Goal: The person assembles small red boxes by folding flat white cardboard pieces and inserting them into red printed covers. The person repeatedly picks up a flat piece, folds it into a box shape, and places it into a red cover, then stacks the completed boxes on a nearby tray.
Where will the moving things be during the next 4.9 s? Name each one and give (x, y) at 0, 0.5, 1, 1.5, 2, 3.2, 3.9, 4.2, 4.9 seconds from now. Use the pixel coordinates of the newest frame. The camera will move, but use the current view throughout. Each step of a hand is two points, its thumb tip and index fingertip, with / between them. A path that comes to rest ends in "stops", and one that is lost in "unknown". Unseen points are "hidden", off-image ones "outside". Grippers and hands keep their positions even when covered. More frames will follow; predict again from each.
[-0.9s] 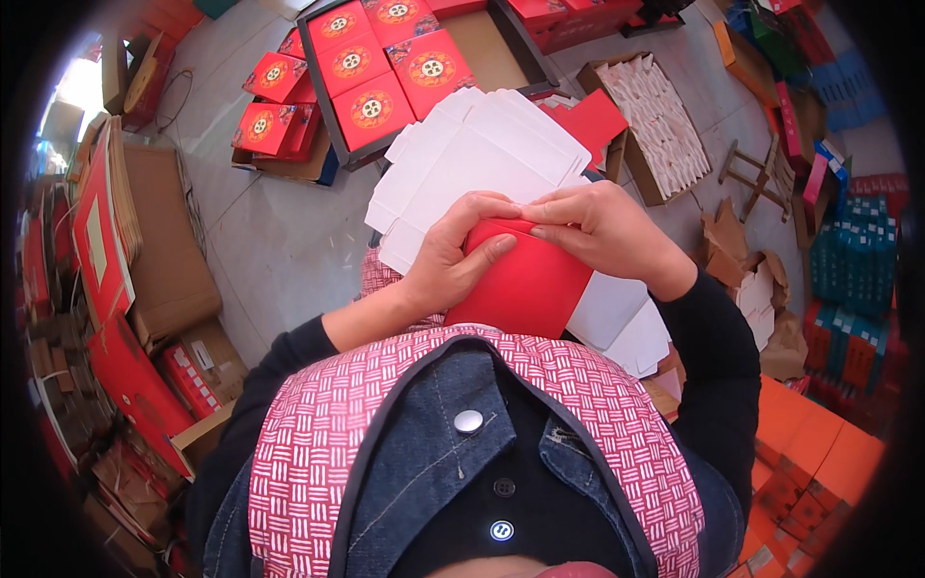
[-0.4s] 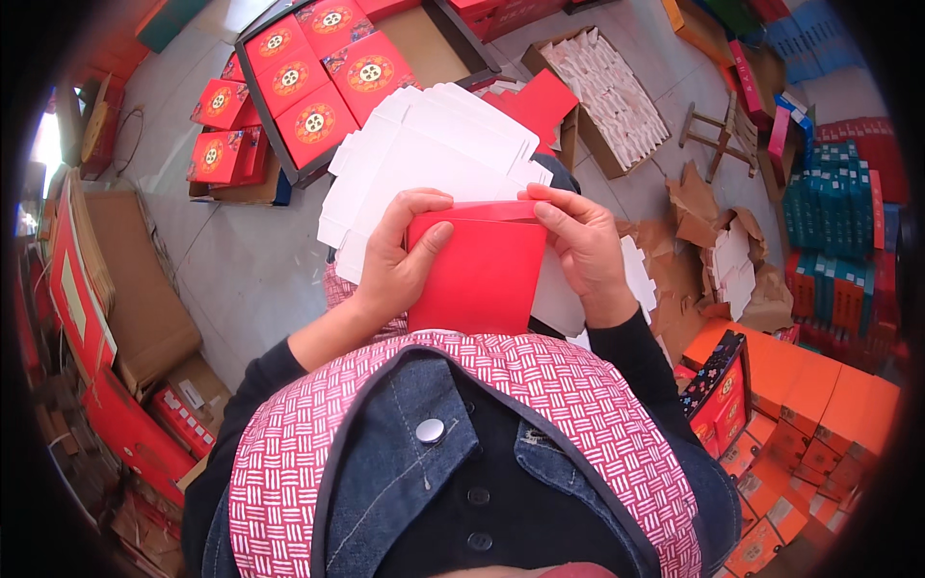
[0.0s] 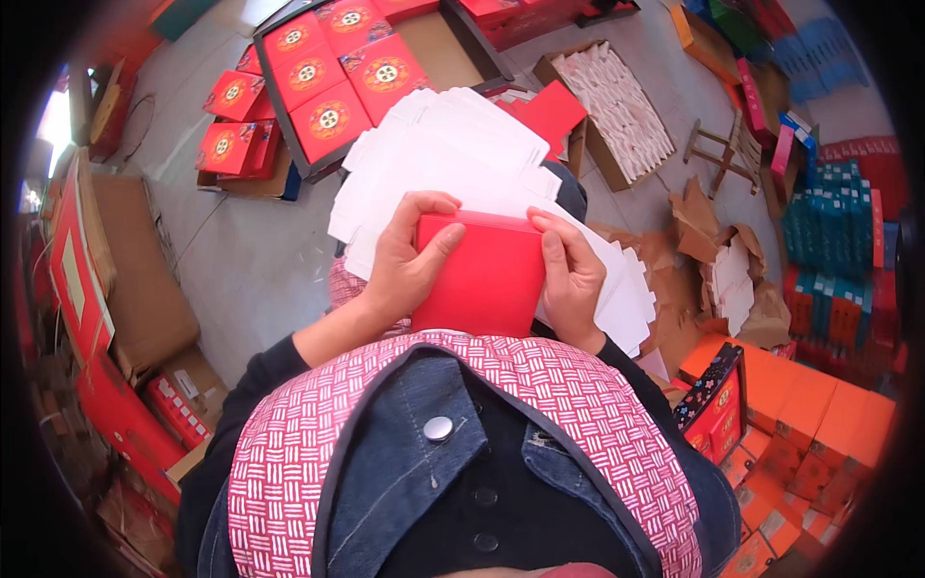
folded red box with gold emblem: (481, 275) (465, 281) (460, 290) (460, 273) (483, 57) (446, 31) (436, 30) (434, 31) (429, 25)
left hand: (462, 233)/(452, 207) (415, 218)/(456, 209) (424, 237)/(444, 238) (434, 215)/(443, 202) (396, 88)/(418, 86) (431, 117)/(433, 85) (461, 56)/(462, 24) (451, 66)/(456, 31) (429, 88)/(433, 57)
right hand: (549, 232)/(537, 219) (559, 250)/(545, 234) (561, 260)/(547, 251) (555, 248)/(548, 201) (501, 117)/(502, 82) (458, 45)/(496, 38) (472, 42)/(487, 58) (485, 49)/(508, 56) (551, 80)/(550, 88)

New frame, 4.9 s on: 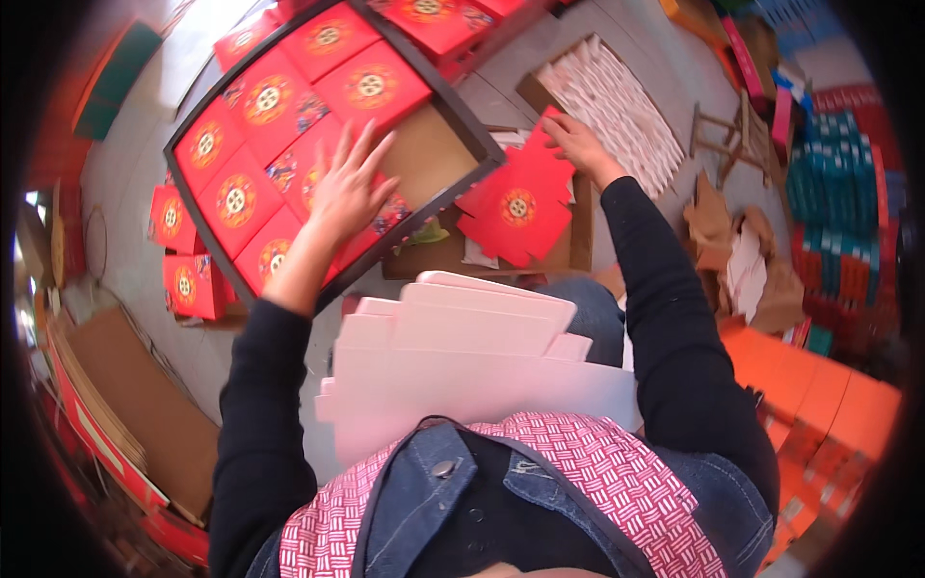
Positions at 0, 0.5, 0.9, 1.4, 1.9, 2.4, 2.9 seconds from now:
red printed box blank with white back: (522, 198) (507, 196) (585, 167) (476, 404) (471, 394) (474, 342) (459, 388)
stack of flat white cardboard blanks: (455, 361) (445, 377) (493, 388) (590, 576) stops
left hand: (395, 179)/(389, 133) (278, 366)/(303, 327) (366, 376)/(356, 343) (407, 457)/(378, 454) (421, 463)/(433, 457) (430, 423)/(414, 422) (443, 466)/(437, 465)
right hand: (544, 119)/(542, 124) (538, 200)/(561, 195) (628, 134)/(632, 140) (567, 422)/(567, 425) (519, 442)/(515, 441) (525, 433)/(524, 385) (534, 501)/(504, 481)

